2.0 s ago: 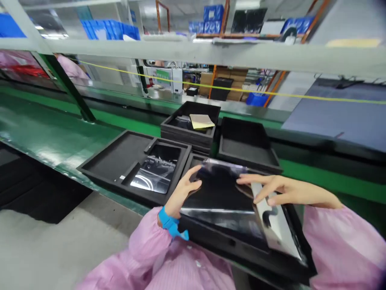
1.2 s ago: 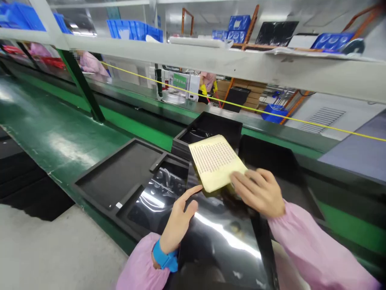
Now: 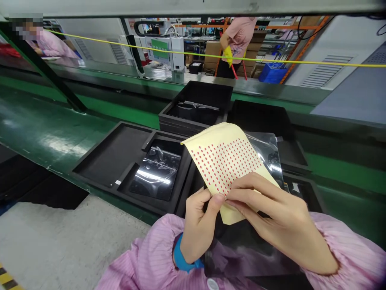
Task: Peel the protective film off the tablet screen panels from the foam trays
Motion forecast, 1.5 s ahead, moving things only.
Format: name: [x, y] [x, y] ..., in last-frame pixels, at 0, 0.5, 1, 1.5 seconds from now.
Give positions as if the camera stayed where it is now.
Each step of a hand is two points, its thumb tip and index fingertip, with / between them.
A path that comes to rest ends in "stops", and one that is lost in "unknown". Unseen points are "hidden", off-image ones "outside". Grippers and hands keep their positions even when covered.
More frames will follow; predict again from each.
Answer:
yellow sheet of red stickers: [228, 168] [241, 169] [249, 178] [252, 183]
left hand: [222, 191]/[235, 196] [224, 197]/[234, 212] [216, 195]/[223, 210] [217, 195]/[224, 208]
right hand: [235, 196]/[230, 203] [238, 200]/[236, 209] [267, 159]/[271, 161] [264, 138]/[269, 139]

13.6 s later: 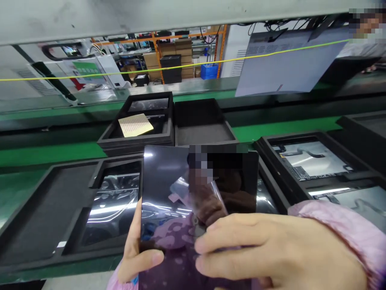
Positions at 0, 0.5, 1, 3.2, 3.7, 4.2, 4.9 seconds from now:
tablet screen panel with film: [199, 217] [196, 193] [205, 195] [109, 204] stops
tablet screen panel with film: [264, 193] hidden hidden [210, 171] [233, 213] [228, 236] [200, 191]
right hand: outside/[223, 289] [203, 153]/[215, 162] [206, 147]/[215, 157] unknown

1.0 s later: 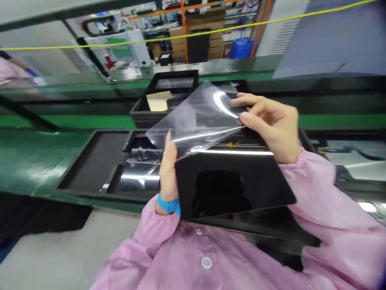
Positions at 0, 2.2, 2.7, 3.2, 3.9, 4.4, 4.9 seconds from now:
tablet screen panel with film: [229, 165] [140, 164] stops
tablet screen panel with film: hidden [233, 145] [250, 183] [240, 208] [231, 153] [231, 134] [232, 133]

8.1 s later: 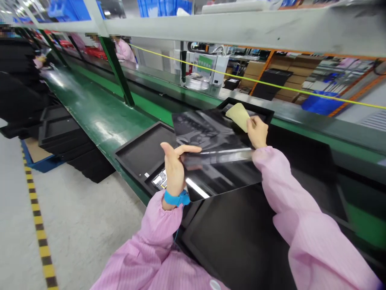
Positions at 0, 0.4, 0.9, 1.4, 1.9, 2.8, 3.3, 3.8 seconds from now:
yellow sheet of red stickers: [239, 116] [217, 150] [234, 154] [246, 159] [206, 139] [176, 144] [205, 138] [174, 133]
tablet screen panel with film: [214, 155] [225, 192] [250, 184] [257, 191] [250, 183] [224, 174] [225, 174] [235, 118]
left hand: [170, 139]/[199, 150] [216, 168]/[217, 165] [228, 180]/[230, 168] [233, 190]/[243, 177] [213, 175]/[205, 163] [195, 172]/[182, 159] [202, 147]/[203, 144] [172, 132]/[170, 124]
right hand: [249, 118]/[249, 118] [228, 174]/[222, 172] [241, 181]/[236, 177] [253, 188]/[249, 191] [307, 199]/[307, 201] [263, 192]/[274, 198] [249, 156]/[237, 161] [236, 123]/[228, 118]

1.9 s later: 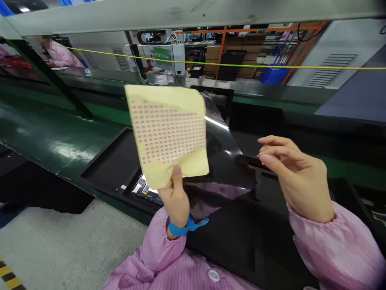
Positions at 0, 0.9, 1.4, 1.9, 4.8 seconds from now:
yellow sheet of red stickers: [169, 133] [139, 146] [171, 130] [141, 134] [195, 120]
tablet screen panel with film: [217, 161] [192, 160] [198, 160] [194, 106] [212, 119]
left hand: [178, 165]/[171, 156] [160, 169]/[146, 159] [166, 141]/[168, 138] [136, 135]/[132, 127] [281, 211]/[258, 218]
right hand: [255, 160]/[255, 161] [227, 165]/[239, 167] [210, 137]/[203, 145] [193, 109]/[185, 106] unknown

